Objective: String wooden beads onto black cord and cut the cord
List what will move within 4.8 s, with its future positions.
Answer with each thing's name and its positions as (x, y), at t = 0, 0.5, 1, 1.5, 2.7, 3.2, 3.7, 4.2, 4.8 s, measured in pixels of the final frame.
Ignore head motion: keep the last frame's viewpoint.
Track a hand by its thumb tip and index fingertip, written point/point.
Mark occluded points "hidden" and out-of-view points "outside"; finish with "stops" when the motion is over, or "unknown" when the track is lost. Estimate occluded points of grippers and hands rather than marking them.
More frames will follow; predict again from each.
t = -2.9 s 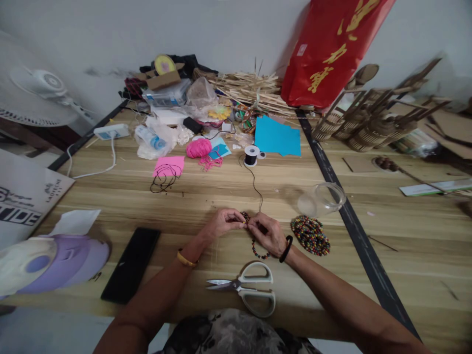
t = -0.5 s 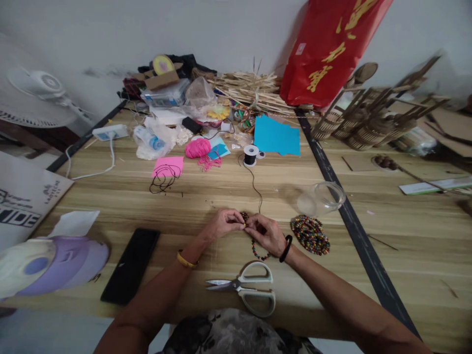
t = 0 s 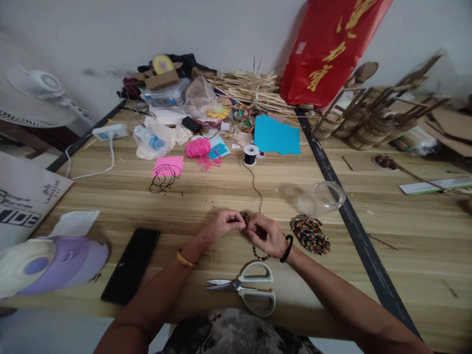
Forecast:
right hand: (248, 232)/(251, 234) (247, 229)/(247, 229) (247, 228)/(246, 228) stops

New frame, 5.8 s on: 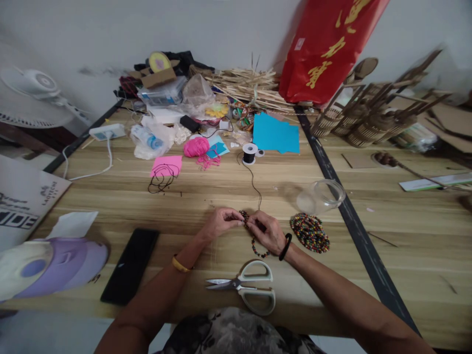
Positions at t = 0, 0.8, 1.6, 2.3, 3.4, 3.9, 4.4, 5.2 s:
left hand: (244, 225)/(244, 221) (245, 224)/(243, 221) (244, 225)/(244, 221) (245, 225)/(244, 222) (245, 225)/(243, 224) (245, 224)/(244, 225) (245, 223)/(244, 225) (246, 228)/(249, 230)

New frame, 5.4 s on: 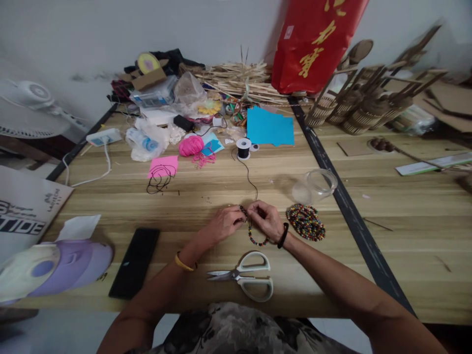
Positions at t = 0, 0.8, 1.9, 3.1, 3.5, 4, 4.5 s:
left hand: (244, 222)/(246, 224) (244, 222)/(245, 224) (245, 215)/(244, 215) stops

